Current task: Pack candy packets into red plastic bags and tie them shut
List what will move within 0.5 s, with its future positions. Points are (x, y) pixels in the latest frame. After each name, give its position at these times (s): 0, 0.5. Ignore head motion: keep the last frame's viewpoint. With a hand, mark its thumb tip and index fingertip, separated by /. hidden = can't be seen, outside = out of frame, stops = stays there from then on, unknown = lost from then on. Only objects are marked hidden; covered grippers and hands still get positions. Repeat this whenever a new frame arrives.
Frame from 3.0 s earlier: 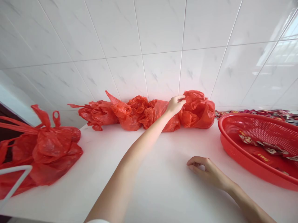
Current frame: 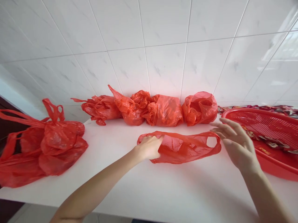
empty red plastic bag: (182, 147) (172, 150)
left hand: (155, 154)/(161, 142) (162, 156)/(160, 158)
right hand: (222, 137)/(223, 122) (180, 150)/(179, 160)

